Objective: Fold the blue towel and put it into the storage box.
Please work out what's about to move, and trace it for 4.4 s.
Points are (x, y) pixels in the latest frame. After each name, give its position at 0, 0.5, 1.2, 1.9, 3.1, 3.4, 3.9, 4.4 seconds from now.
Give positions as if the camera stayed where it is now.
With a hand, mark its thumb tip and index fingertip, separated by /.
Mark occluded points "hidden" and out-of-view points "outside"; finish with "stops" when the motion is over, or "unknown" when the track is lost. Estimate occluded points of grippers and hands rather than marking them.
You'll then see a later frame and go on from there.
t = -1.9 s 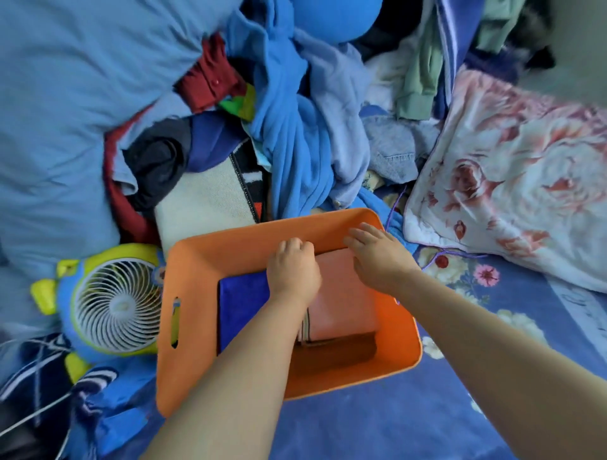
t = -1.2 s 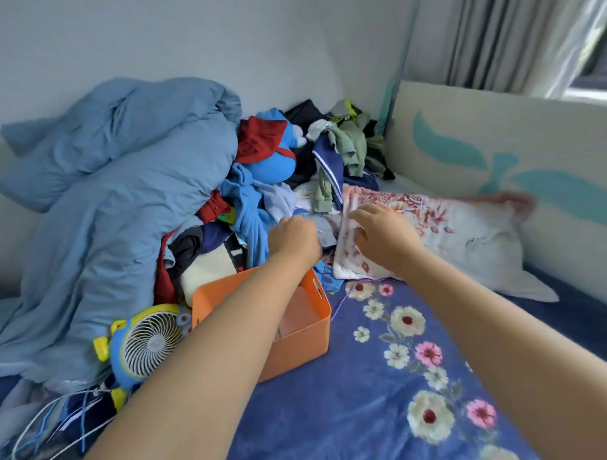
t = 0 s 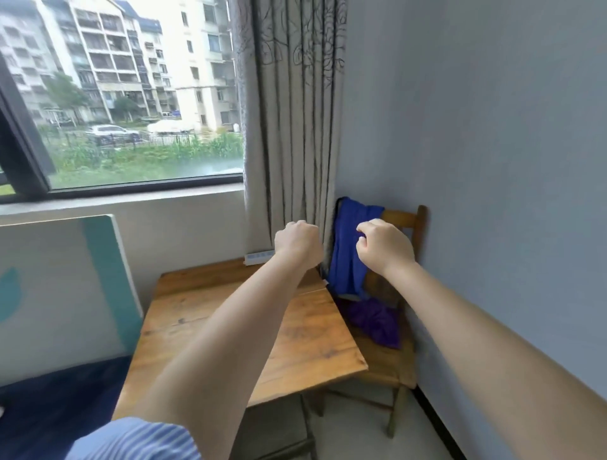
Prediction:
blue towel: (355, 239) (355, 239) (355, 239) (363, 227) (257, 289) (239, 321) (244, 347) (242, 342)
left hand: (311, 239)/(310, 239) (336, 195)/(338, 200) (351, 203)/(347, 207) (346, 204)/(345, 210) (207, 251)/(209, 260) (190, 292)/(194, 299) (212, 339)/(212, 337) (205, 338)/(208, 333)
right hand: (366, 234)/(361, 228) (395, 190)/(392, 188) (374, 206)/(380, 204) (383, 212)/(383, 212) (283, 234)/(280, 234) (265, 268)/(261, 271) (272, 312)/(268, 311) (270, 324)/(271, 320)

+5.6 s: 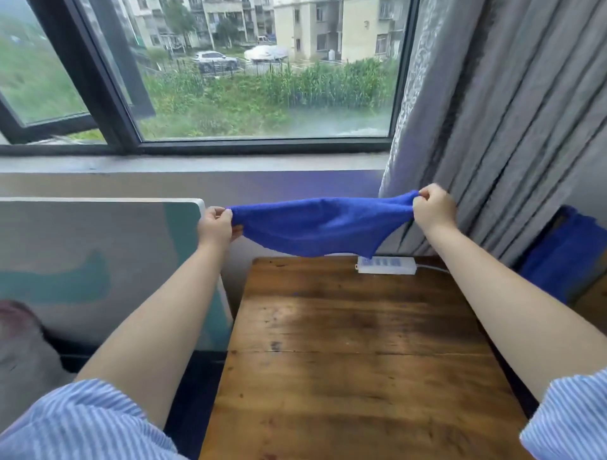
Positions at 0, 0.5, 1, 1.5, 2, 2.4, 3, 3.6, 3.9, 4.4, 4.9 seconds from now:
blue towel: (324, 226) (332, 372) (333, 421) (336, 436) (339, 427) (341, 418) (334, 409) (332, 399) (334, 391) (332, 285) (334, 309)
left hand: (224, 214)/(229, 215) (255, 410)/(258, 414) outside (269, 399)/(269, 400) (267, 371)/(271, 366) (286, 364)/(284, 373) (268, 334)/(265, 341) (262, 335)/(262, 335) (251, 325)/(253, 325) (239, 242)/(244, 238) (217, 245)/(221, 244)
right hand: (427, 200)/(416, 199) (426, 421)/(421, 422) outside (401, 405)/(399, 406) (374, 369)/(359, 362) (406, 367)/(406, 369) (374, 321)/(374, 325) (367, 324)/(368, 327) (383, 312)/(383, 313) (435, 245)/(426, 241) (441, 249)/(432, 247)

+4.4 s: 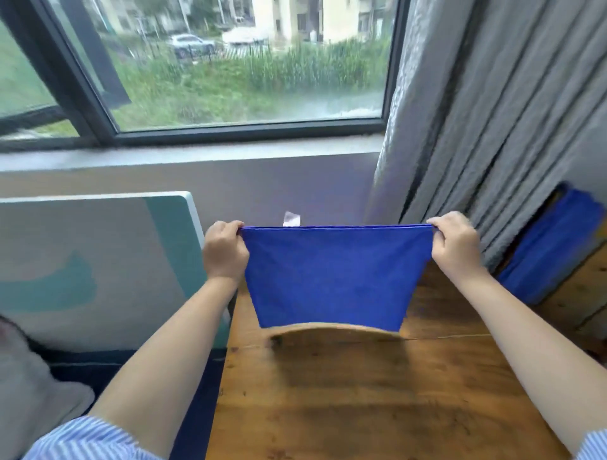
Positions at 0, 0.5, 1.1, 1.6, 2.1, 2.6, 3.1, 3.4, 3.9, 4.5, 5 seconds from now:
blue towel: (334, 275) (338, 299) (320, 288) (325, 307) (328, 370) (329, 379) (329, 379) (329, 379) (329, 379) (332, 377) (334, 394)
left hand: (233, 235)/(238, 231) (210, 240)/(214, 239) (210, 243)/(218, 243) (233, 340)/(235, 339) (239, 453)/(244, 457) outside (261, 392)/(264, 389) (290, 332)/(293, 320) (294, 316)/(289, 307) (267, 311)/(272, 301) (248, 337)/(245, 337)
right hand: (440, 227)/(429, 224) (449, 232)/(437, 230) (418, 224)/(408, 218) (419, 318)/(413, 317) (429, 429)/(423, 437) outside (381, 391)/(379, 386) (330, 326)/(321, 311) (344, 309)/(344, 302) (377, 301)/(370, 297) (401, 328)/(393, 327)

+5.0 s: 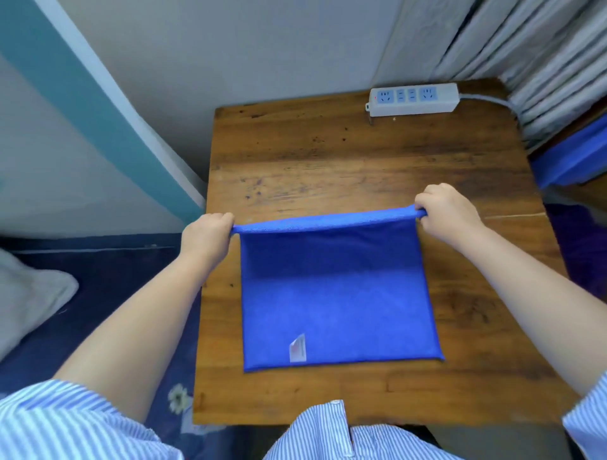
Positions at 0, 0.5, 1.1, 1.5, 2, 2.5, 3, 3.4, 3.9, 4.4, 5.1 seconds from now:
blue towel: (337, 287) (337, 315) (335, 308) (336, 306) (339, 319) (341, 322) (341, 322) (341, 322) (341, 322) (341, 322) (387, 319)
left hand: (225, 225)/(222, 225) (221, 318)/(225, 309) (234, 354)/(243, 341) (242, 376)/(241, 375) (243, 373)/(239, 372) (282, 364)/(281, 346) (322, 364)/(306, 338) (358, 302)/(346, 268) (294, 294)/(287, 268) (377, 285)/(375, 263) (426, 252)/(435, 249)
right hand: (431, 211)/(419, 208) (457, 306)/(445, 301) (456, 358)/(446, 354) (445, 359)/(437, 349) (450, 378)/(445, 369) (402, 368)/(400, 355) (410, 378)/(424, 357) (420, 366)/(437, 345) (359, 294)/(360, 268) (414, 366)/(442, 347) (473, 326)/(479, 322)

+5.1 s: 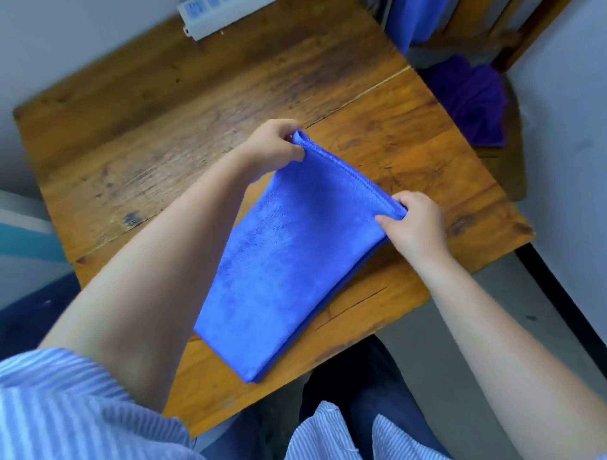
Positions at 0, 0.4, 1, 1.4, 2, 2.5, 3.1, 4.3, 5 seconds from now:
blue towel: (294, 251) (274, 259) (278, 273) (282, 270) (282, 281) (285, 276) (207, 429) hidden hidden
left hand: (298, 160)/(301, 151) (201, 199)/(228, 185) (196, 303)/(206, 300) (193, 322)/(210, 314) (268, 303)/(244, 298) (221, 297)/(199, 297) outside unknown
right hand: (379, 214)/(384, 208) (331, 241)/(320, 235) (316, 329)/(308, 331) (325, 341)/(311, 339) (244, 264)/(231, 236) (248, 231)/(235, 198) (175, 375)/(156, 378) unknown

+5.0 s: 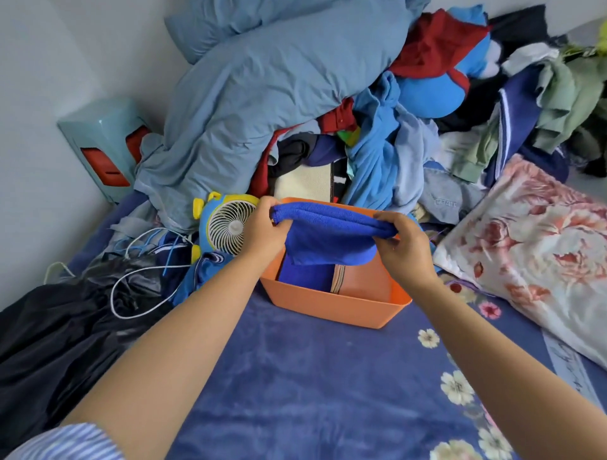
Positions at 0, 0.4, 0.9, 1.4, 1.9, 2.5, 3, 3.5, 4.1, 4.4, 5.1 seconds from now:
blue towel: (330, 233) (313, 236) (313, 259) (313, 257) (313, 259) (313, 259) (313, 259) (313, 259) hidden hidden hidden
left hand: (285, 215)/(283, 208) (292, 215)/(289, 213) (294, 235)/(287, 238) (296, 250)/(299, 237) (311, 262)/(305, 247) (298, 217)/(298, 216) (330, 204)/(330, 188) unknown
right hand: (382, 237)/(376, 216) (346, 236)/(344, 228) (333, 244)/(339, 240) (331, 248)/(330, 245) (319, 266)/(325, 250) (343, 224)/(338, 210) (473, 223)/(459, 202) unknown

